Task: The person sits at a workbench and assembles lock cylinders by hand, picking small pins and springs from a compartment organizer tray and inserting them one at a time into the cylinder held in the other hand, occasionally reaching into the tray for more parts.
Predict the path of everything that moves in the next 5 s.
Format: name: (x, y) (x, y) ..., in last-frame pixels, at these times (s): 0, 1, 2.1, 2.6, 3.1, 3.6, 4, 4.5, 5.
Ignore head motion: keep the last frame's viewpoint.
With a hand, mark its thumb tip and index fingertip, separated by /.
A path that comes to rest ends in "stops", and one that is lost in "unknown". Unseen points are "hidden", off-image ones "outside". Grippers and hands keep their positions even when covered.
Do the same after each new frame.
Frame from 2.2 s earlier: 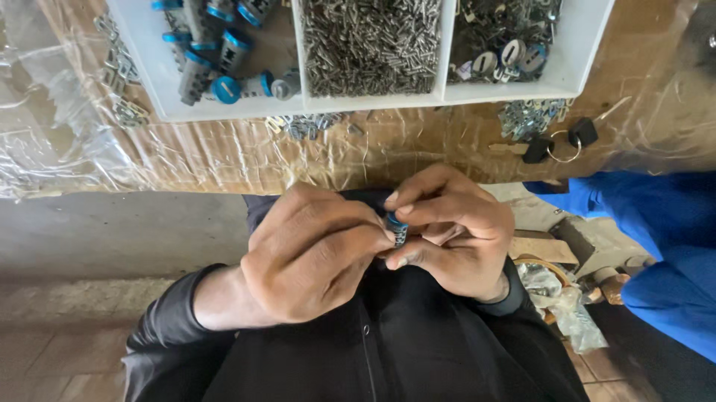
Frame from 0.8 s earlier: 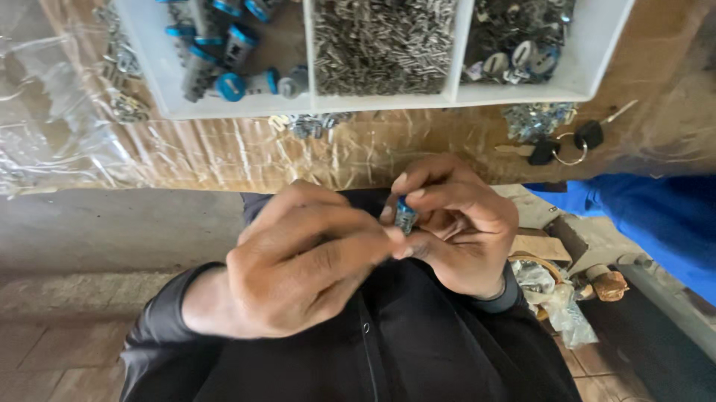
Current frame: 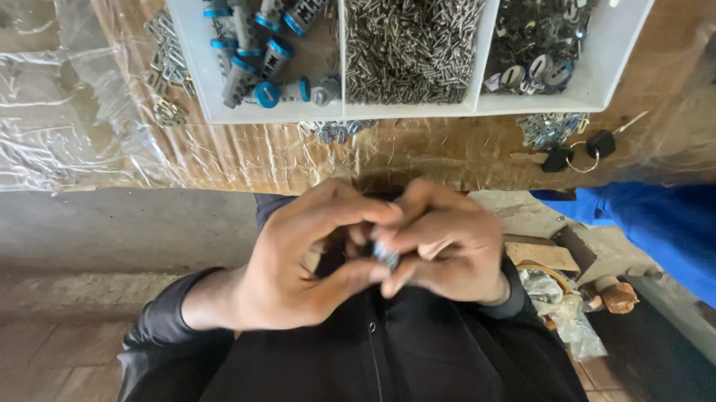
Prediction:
grey lock cylinder with blue cap: (385, 255) (416, 236) (392, 231) (402, 310) hidden hidden hidden hidden hidden
pair of black-headed keys on a ring: (581, 153) (581, 153) (318, 268) (358, 343) hidden hidden hidden hidden hidden
grey lock cylinder with blue cap: (272, 11) (272, 11) (272, 11) (272, 11) (374, 24) (461, 35) (506, 15) (500, 33) (498, 47)
left hand: (367, 263)/(379, 223) (397, 250)/(402, 250) (345, 261)/(343, 257) (379, 350)/(399, 343) (293, 60)/(283, 6) (457, 9)/outside (401, 44)/(398, 23) (450, 63)/(439, 33) (457, 54)/(457, 26)
right hand: (393, 288)/(392, 248) (413, 260)/(426, 219) (410, 237)/(407, 220) (402, 313)/(407, 281) (471, 86)/outside (486, 47)/outside (548, 7)/outside (509, 28)/outside (500, 61)/outside

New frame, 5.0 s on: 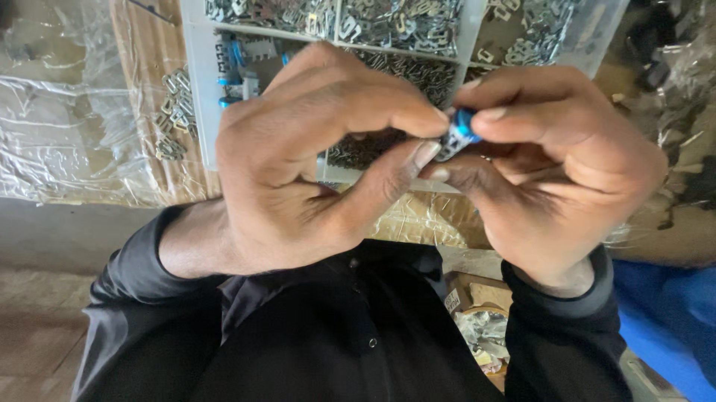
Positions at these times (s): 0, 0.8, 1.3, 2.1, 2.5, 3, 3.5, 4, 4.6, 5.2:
grey lock cylinder with blue cap: (456, 135) (444, 128) (460, 115) (470, 104) (457, 125) (454, 126) (447, 133) (470, 101) (465, 118) (460, 129)
left hand: (418, 146)/(417, 129) (438, 137)/(408, 120) (417, 141)/(415, 118) (408, 128)/(407, 117) (445, 140)/(424, 122) (433, 144)/(415, 121) (424, 139)/(410, 122) (392, 118)/(408, 94) (403, 132)/(396, 113) (414, 126)/(383, 101)
right hand: (455, 149)/(485, 109) (446, 137)/(468, 108) (455, 140)/(486, 93) (453, 133)/(501, 75) (451, 144)/(480, 110) (453, 138)/(482, 97) (440, 150)/(470, 109) (453, 127)/(501, 72) (452, 142)/(495, 94) (435, 151)/(486, 107)

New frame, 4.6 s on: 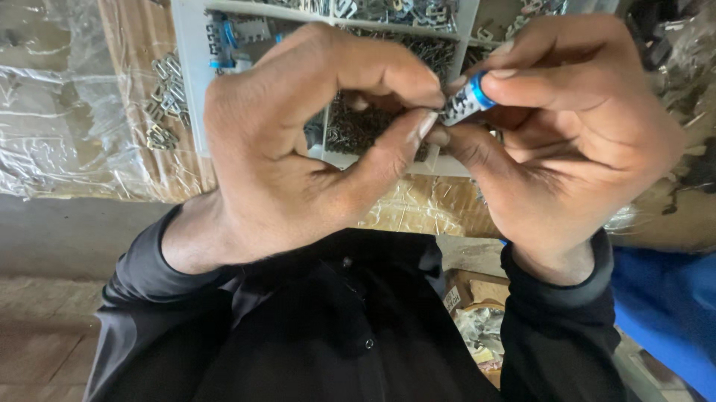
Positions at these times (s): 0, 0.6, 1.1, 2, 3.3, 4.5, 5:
grey lock cylinder with blue cap: (465, 100) (461, 111) (462, 111) (430, 263) (497, 245) (459, 304) (419, 279)
pair of black-headed keys on a ring: hidden hidden hidden hidden (360, 300) (532, 207) (532, 207)
left hand: (403, 115)/(396, 92) (414, 107)/(382, 80) (412, 106)/(390, 76) outside (380, 269)/(402, 260) (438, 224)/(466, 174) (352, 235)/(368, 232)
right hand: (453, 126)/(497, 73) (436, 134)/(488, 87) (449, 115)/(498, 80) (417, 274)/(442, 258) (474, 265)/(517, 252) (437, 317)/(475, 296) (405, 300)/(434, 263)

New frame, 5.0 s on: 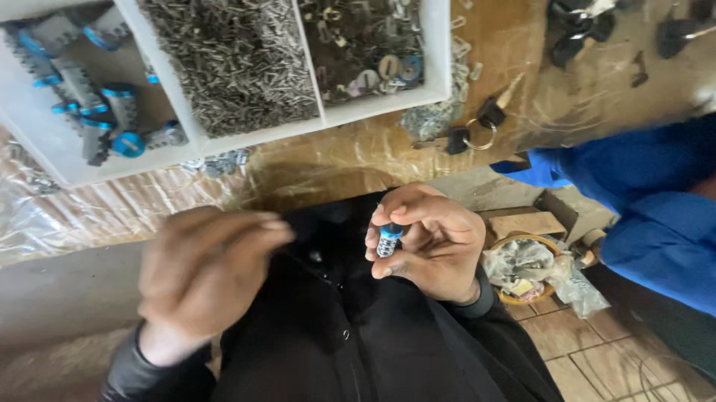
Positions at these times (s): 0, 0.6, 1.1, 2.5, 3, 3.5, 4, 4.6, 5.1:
grey lock cylinder with blue cap: (388, 240) (331, 291) (356, 261) (336, 259) (393, 240) (347, 298) (358, 244) (371, 239) (354, 265)
left hand: (298, 218)/(306, 210) (331, 295)/(322, 262) (277, 221)/(251, 177) (276, 216)/(268, 196) (308, 250)/(314, 249) (338, 295)/(331, 272) (275, 222)/(272, 213) (298, 261)/(298, 259) (330, 281)/(327, 271)
right hand: (381, 265)/(397, 219) (351, 298)/(338, 264) (354, 283)/(357, 239) (343, 287)/(340, 242) (389, 265)/(400, 221) (357, 308)/(341, 270) (358, 272)/(359, 226) (370, 265)/(374, 221) (346, 282)/(341, 249)

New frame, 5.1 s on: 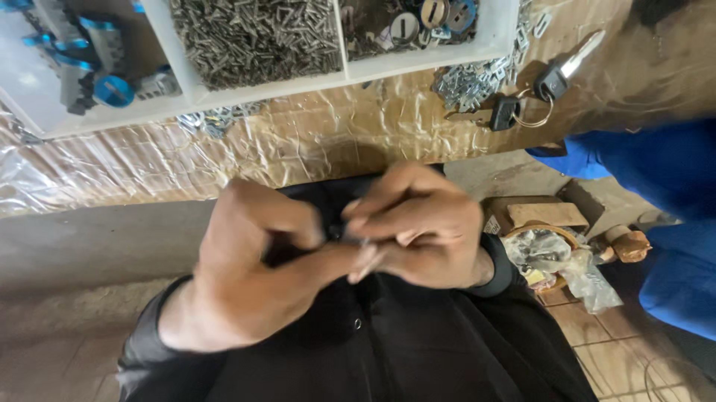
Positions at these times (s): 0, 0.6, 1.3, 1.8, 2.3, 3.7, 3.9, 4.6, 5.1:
grey lock cylinder with blue cap: (367, 248) (325, 229) (346, 224) (316, 230) (280, 253) (350, 243) (369, 221) (355, 220) (337, 219)
left hand: (340, 263)/(337, 252) (169, 197)/(134, 170) (190, 199)/(190, 207) (309, 242)/(290, 237) (269, 276)/(252, 252) (225, 190)/(184, 160) (214, 203)/(193, 179) (224, 212)/(214, 191) (226, 207)/(210, 207)
right hand: (357, 266)/(354, 230) (326, 261)/(323, 211) (350, 261)/(348, 209) (332, 256)/(325, 203) (299, 288)/(279, 235) (353, 269)/(344, 213) (368, 255)/(369, 198) (353, 249)/(358, 193) (334, 249)/(340, 185)

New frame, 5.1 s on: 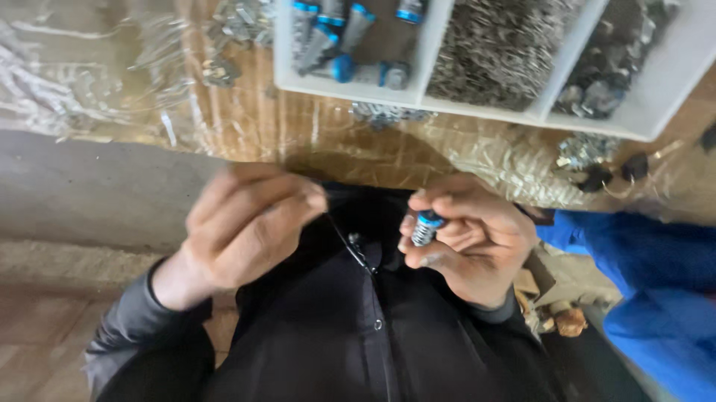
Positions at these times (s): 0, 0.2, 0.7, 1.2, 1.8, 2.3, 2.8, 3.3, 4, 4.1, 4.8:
grey lock cylinder with blue cap: (425, 229) (414, 221) (442, 247) (586, 237) (401, 239) hidden hidden hidden hidden hidden hidden
pair of black-headed keys on a ring: (616, 176) (616, 176) (616, 176) (589, 259) (295, 266) hidden hidden hidden hidden hidden hidden
grey lock cylinder with blue cap: hidden hidden hidden hidden hidden hidden hidden (583, 38) (589, 52) (591, 51) (575, 44)
left hand: (324, 192)/(326, 188) (367, 238)/(372, 233) (424, 259)/(447, 255) (590, 244)/(632, 228) (343, 258)/(341, 244) outside (443, 8)/outside (472, 43)/(491, 22) (535, 53)/(566, 32) (560, 56)/(592, 27) (571, 25)/outside
right hand: (413, 255)/(439, 201) (409, 250)/(427, 202) (431, 276)/(448, 238) (582, 247)/(594, 231) (417, 238)/(418, 220) (417, 260)/(457, 158) (542, 45)/outside (586, 46)/outside (572, 75)/(636, 6) (572, 74)/(631, 17) (570, 48)/(616, 4)

